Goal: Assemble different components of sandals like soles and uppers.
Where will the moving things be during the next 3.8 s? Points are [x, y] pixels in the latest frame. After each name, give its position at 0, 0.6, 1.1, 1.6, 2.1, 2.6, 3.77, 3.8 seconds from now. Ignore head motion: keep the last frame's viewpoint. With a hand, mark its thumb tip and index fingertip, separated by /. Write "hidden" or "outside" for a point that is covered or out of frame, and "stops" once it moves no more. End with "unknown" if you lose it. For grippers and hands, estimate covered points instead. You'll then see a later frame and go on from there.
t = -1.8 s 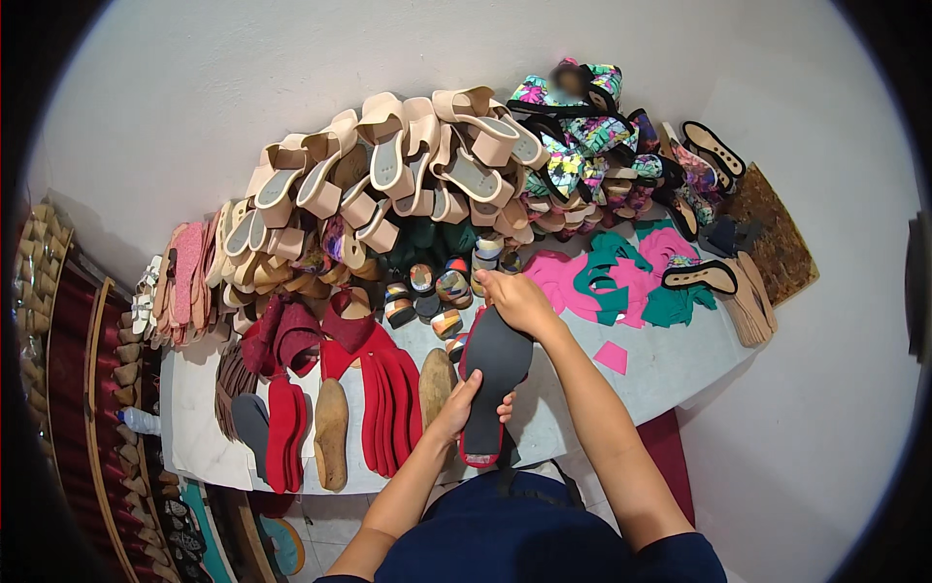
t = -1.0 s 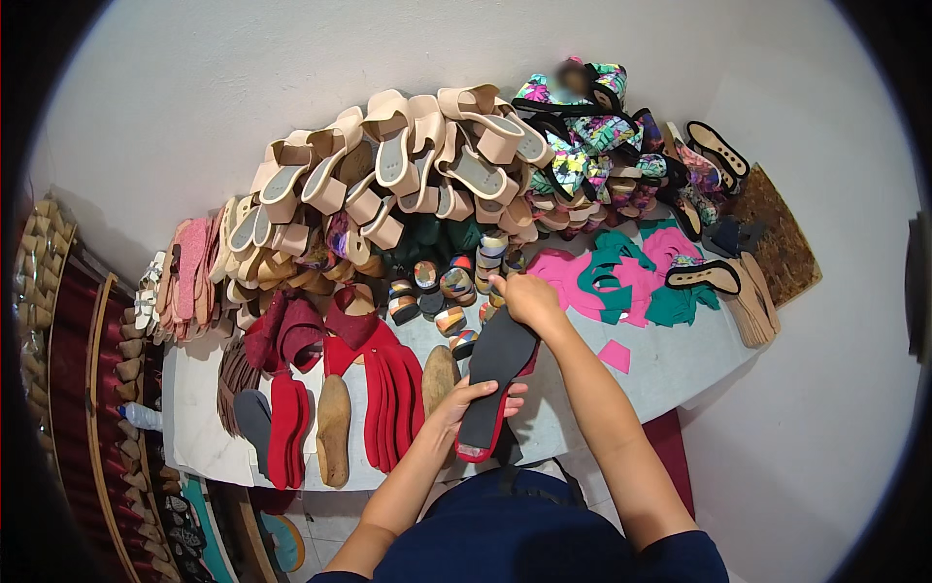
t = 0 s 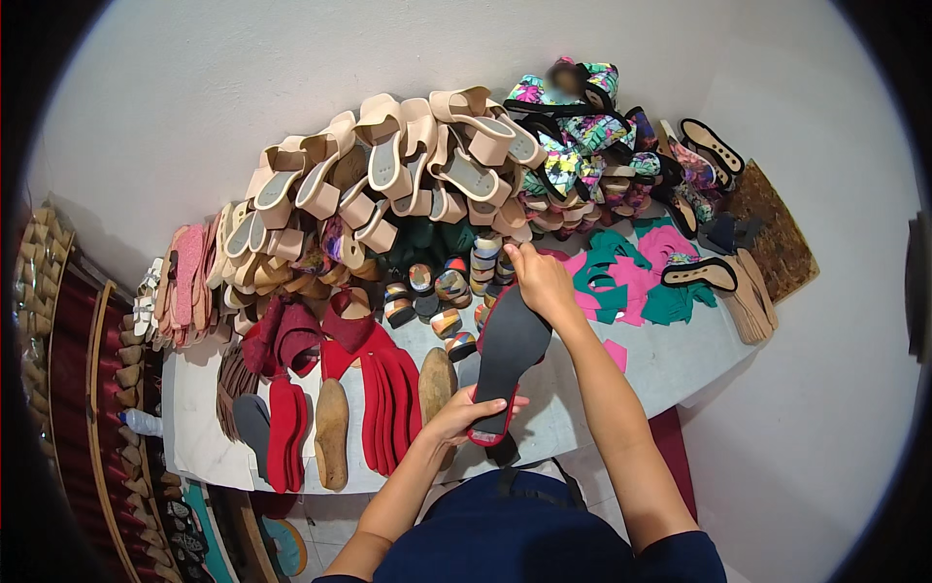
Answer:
left hand: [506, 402]/[512, 385] [514, 423]/[516, 377] [512, 433]/[513, 375] [502, 437]/[511, 378] [488, 411]/[511, 383] [493, 434]/[509, 375] [509, 419]/[512, 372] [511, 409]/[509, 367]
right hand: [512, 249]/[528, 262] [521, 246]/[532, 260] [524, 242]/[531, 257] [520, 249]/[527, 262] [509, 254]/[521, 267] [512, 252]/[519, 264] [549, 247]/[535, 288] [549, 247]/[535, 288]

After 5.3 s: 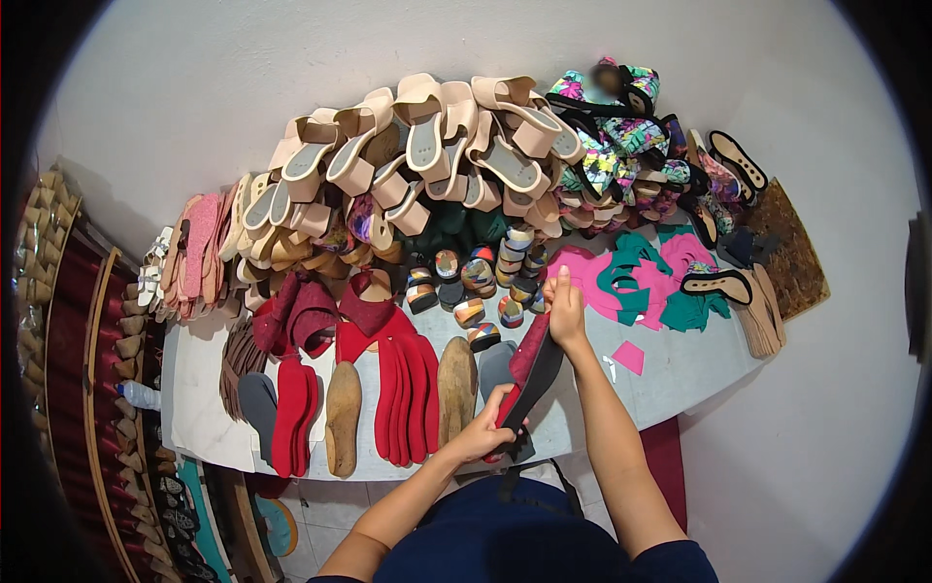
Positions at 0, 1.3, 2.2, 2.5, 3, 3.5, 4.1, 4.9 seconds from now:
red slide sandal upper with insole: [523, 370] [487, 354] [472, 360] [474, 349] [462, 339] [460, 339] [467, 341] [472, 339]
dark grey outsole: [536, 380] [497, 351] [477, 350] [478, 339] [470, 330] [474, 330] [484, 329] [490, 325]
multicolored block heel: hidden hidden [556, 333] [556, 335] [523, 388] stops
left hand: [517, 433]/[520, 379] [479, 411]/[506, 377] [467, 410]/[488, 383] [471, 398]/[482, 382] [490, 365]/[493, 355] [486, 355]/[497, 365] [494, 348]/[501, 354] [497, 347]/[508, 362]
right hand: [569, 267]/[557, 303] [485, 251]/[494, 275] [558, 346]/[564, 320] [559, 344]/[559, 313] [523, 384]/[533, 364] [502, 405]/[513, 375] [509, 396]/[514, 363] [516, 394]/[521, 365]

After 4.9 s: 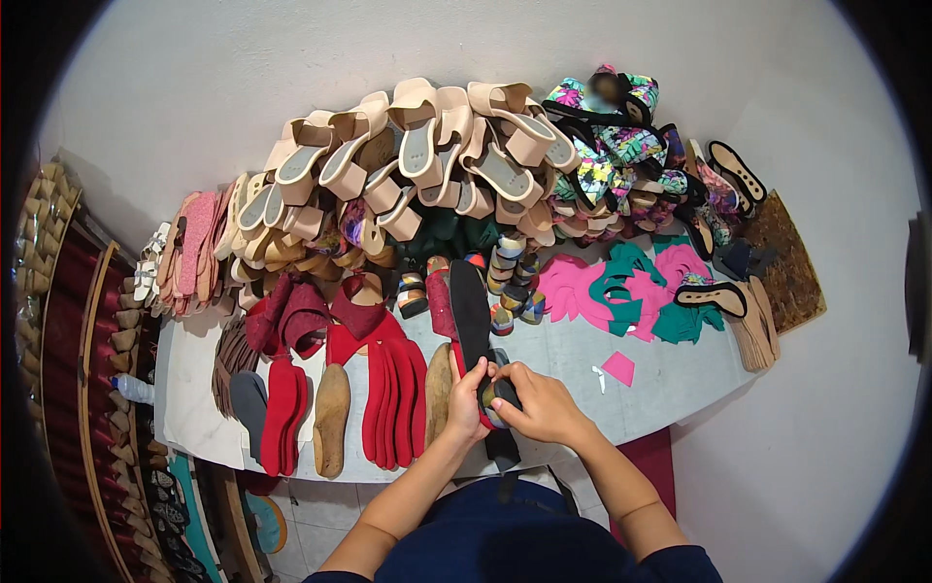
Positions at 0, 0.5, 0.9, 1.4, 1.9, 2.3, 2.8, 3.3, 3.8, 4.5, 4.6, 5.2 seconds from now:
red slide sandal upper with insole: [456, 347] [462, 342] [460, 342] [460, 343] [464, 341] [465, 342] [458, 344] [461, 338] [458, 337] [462, 331] [465, 328] [466, 347]
multicolored block heel: [499, 399] [501, 400] [507, 396] [507, 397] [508, 401] [506, 402] [500, 406] [503, 396] [501, 384] [515, 376] [521, 374] [523, 383]
left hand: [481, 355]/[491, 371] [488, 351]/[482, 340] [482, 352]/[493, 363] [484, 354]/[492, 355] [492, 360]/[470, 341] [493, 363]/[468, 343] [484, 365]/[460, 350] [454, 357]/[472, 345] [460, 360]/[452, 336] [475, 360]/[458, 338] [471, 357]/[462, 337] [382, 327]/[440, 305]
right hand: [497, 404]/[503, 375] [500, 400]/[505, 374] [532, 371]/[507, 352] [501, 382]/[505, 351] [505, 376]/[513, 343] [506, 377]/[511, 351] [499, 384]/[505, 353] [519, 373]/[521, 381] [492, 416]/[514, 365] [502, 396]/[523, 351] [505, 395]/[525, 350] [511, 413]/[515, 370]

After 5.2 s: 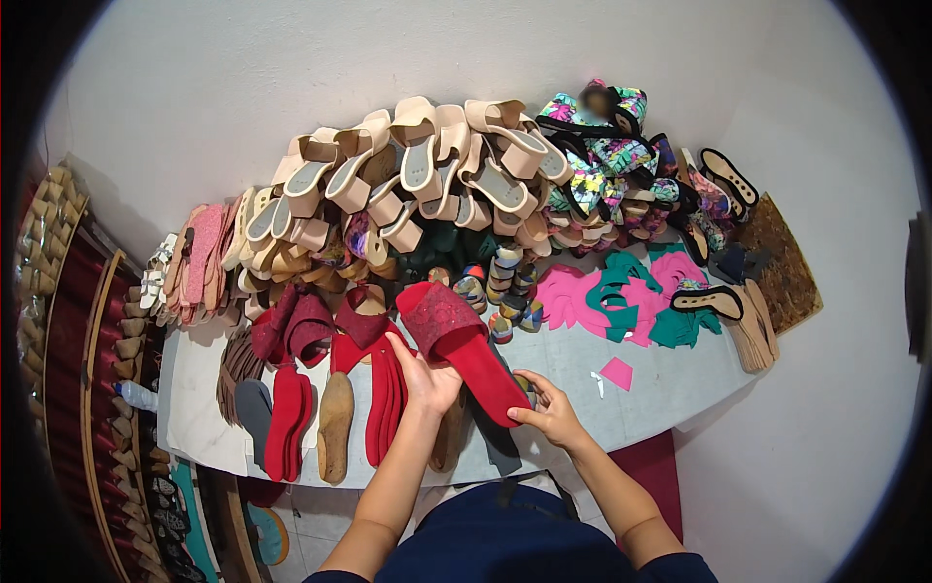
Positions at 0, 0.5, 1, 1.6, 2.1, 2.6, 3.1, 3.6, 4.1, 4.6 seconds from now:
red slide sandal upper with insole: [466, 351] [464, 357] [459, 360] [523, 357] [569, 370] [565, 375] [565, 379] stops
left hand: [385, 333]/[440, 312] [381, 319]/[445, 291] [394, 305]/[436, 282] [487, 318]/[505, 310] [562, 358]/[551, 338] [555, 363]/[545, 348] [555, 366]/[547, 352] [560, 364]/[553, 348] [565, 368]/[560, 354] [564, 367]/[551, 350]
right hand: [510, 415]/[513, 374] [515, 419]/[503, 390] [506, 427]/[495, 397] [536, 425]/[531, 402] [570, 424]/[571, 411] [571, 424]/[571, 419] [570, 426]/[570, 415] [570, 427]/[567, 417] [570, 430]/[567, 422] [569, 430]/[576, 417]

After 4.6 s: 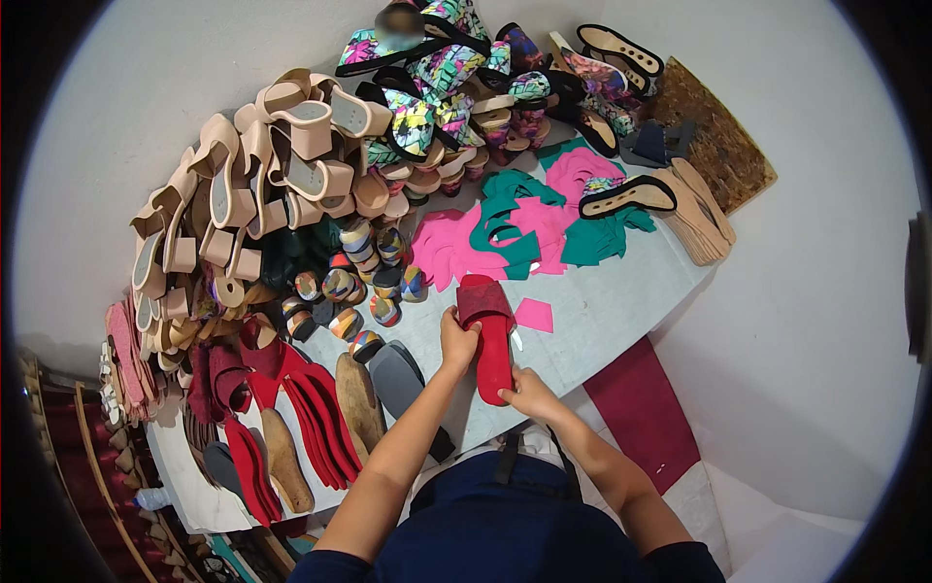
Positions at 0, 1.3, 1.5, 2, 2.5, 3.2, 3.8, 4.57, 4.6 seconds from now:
left hand: [478, 321]/[460, 306] [460, 355]/[456, 338] [481, 366]/[477, 355] [489, 384]/[490, 373] [485, 386]/[484, 375] [458, 301]/[472, 300] [467, 304]/[477, 301] [486, 345]/[466, 325] [484, 345]/[464, 325]
right hand: [504, 389]/[511, 370] [515, 359]/[520, 347] [513, 356]/[513, 350] [511, 352]/[509, 346] [508, 353]/[507, 349] [516, 306]/[514, 303] [507, 337]/[511, 311] [501, 348]/[512, 336] [503, 347]/[513, 335]

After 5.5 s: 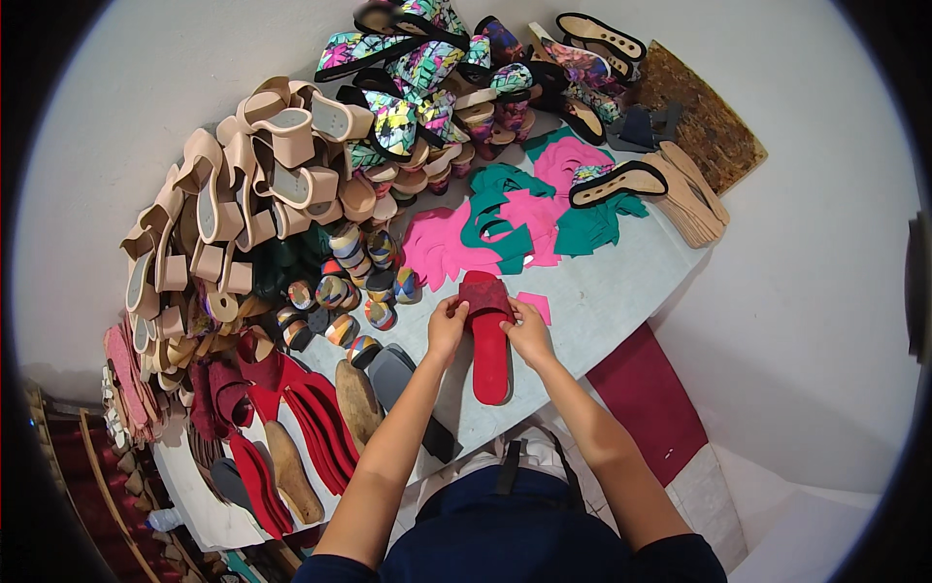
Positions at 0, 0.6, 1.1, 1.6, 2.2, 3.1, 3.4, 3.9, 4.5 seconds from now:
left hand: [463, 302]/[459, 296] [508, 407]/[464, 367] [501, 404]/[478, 366] [501, 401]/[480, 367] [487, 390]/[477, 378] [475, 382]/[456, 368] [480, 370]/[455, 373] [502, 379]/[475, 379] [504, 383]/[473, 382]
right hand: [504, 323]/[510, 298] [498, 349]/[506, 339] [501, 348]/[509, 335] [500, 349]/[508, 334] [497, 380]/[501, 349] [521, 341]/[518, 331] [509, 313]/[512, 316] [495, 299]/[504, 301] [495, 327]/[497, 325]

